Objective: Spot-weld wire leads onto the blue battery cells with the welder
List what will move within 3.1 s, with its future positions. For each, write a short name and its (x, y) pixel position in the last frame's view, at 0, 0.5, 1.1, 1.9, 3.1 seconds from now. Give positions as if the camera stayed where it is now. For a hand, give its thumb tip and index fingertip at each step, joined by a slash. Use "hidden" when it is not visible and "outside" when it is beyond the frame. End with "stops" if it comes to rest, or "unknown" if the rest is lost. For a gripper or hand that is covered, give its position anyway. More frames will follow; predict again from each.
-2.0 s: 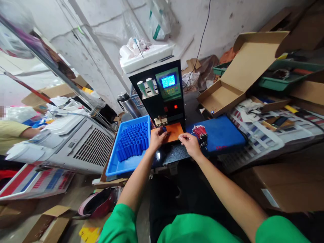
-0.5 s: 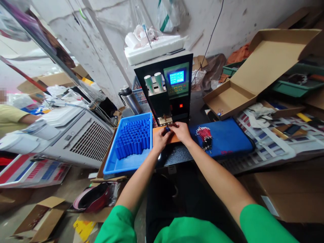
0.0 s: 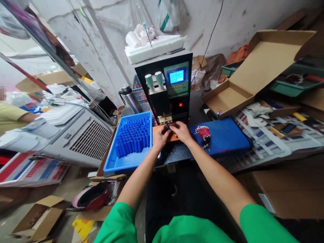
left hand: (171, 130)/(171, 127) (167, 132)/(166, 129) (169, 137)/(170, 139) (170, 136)/(172, 126) (172, 130)/(172, 128)
right hand: (170, 126)/(171, 127) (170, 127)/(173, 131) (168, 135)/(169, 134) (174, 125)/(177, 130) (175, 123)/(178, 127)

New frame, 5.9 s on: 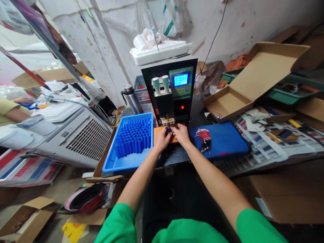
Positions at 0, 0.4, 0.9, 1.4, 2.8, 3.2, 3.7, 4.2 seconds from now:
blue battery cell: (169, 130) (173, 131) (214, 103) hidden (218, 118) stops
left hand: (171, 132)/(172, 130) (173, 134)/(172, 133) (174, 132)/(173, 131) (174, 131)/(173, 130) (156, 145)/(157, 144) (141, 152)/(124, 147) (143, 150)/(126, 148) unknown

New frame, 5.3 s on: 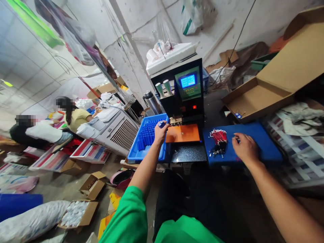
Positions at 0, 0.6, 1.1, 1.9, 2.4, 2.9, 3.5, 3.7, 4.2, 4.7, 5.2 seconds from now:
bunch of blue battery cells: (162, 124) (169, 123) (169, 123) (168, 123) (170, 128) stops
blue battery cell: hidden hidden hidden hidden hidden (158, 129) (163, 128) stops
left hand: (169, 125)/(166, 123) (176, 124)/(172, 120) (176, 125)/(173, 119) (174, 124)/(172, 118) (157, 150)/(155, 148) (162, 131)/(161, 129) (166, 130)/(166, 125) (158, 132)/(157, 128) (146, 147)/(139, 145) (145, 146)/(137, 142) (148, 134)/(147, 137)

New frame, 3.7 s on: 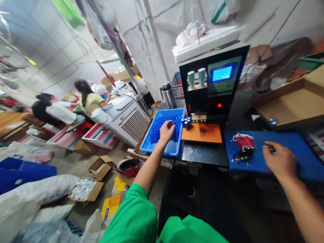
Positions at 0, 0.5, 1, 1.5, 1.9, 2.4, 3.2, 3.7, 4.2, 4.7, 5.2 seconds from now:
blue battery cell: hidden hidden hidden hidden hidden (181, 126) (182, 183) (192, 192) (193, 172) (202, 157) (191, 129)
blue battery cell: hidden hidden hidden hidden hidden hidden hidden hidden (188, 175) (180, 126) (180, 124)
left hand: (173, 125)/(172, 121) (157, 139)/(150, 136) (157, 138)/(149, 133) (163, 126)/(161, 129) (179, 124)/(176, 125) (184, 124)/(179, 123) (188, 181)/(187, 176) (191, 198)/(191, 183) (190, 175)/(191, 167) (183, 127)/(182, 124) (183, 126)/(183, 124)
right hand: (264, 146)/(262, 143) (263, 146)/(262, 144) (265, 147)/(263, 144) (264, 145)/(262, 142) (264, 144)/(261, 142) (265, 143)/(262, 140) (192, 180)/(189, 180) (186, 190)/(187, 189) (188, 170)/(191, 172) (198, 157)/(201, 152) (188, 132)/(189, 128)

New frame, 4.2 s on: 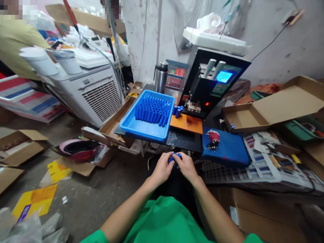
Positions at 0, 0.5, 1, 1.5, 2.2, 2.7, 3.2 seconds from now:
blue battery cell: (178, 156) (187, 144) (180, 119) (176, 117) hidden hidden hidden
blue battery cell: (171, 159) (170, 113) (171, 112) (168, 113) hidden hidden hidden
left hand: (173, 160)/(175, 153) (172, 115)/(172, 111) (173, 114)/(173, 112) (170, 117)/(171, 113) (168, 120)/(172, 116) unknown
right hand: (174, 154)/(173, 157) (184, 143)/(185, 140) (177, 121)/(178, 117) (174, 118)/(175, 118) (175, 122)/(173, 125) unknown

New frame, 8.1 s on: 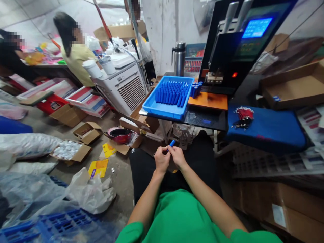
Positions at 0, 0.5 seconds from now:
right hand: (167, 146)/(167, 151) (172, 144)/(172, 143)

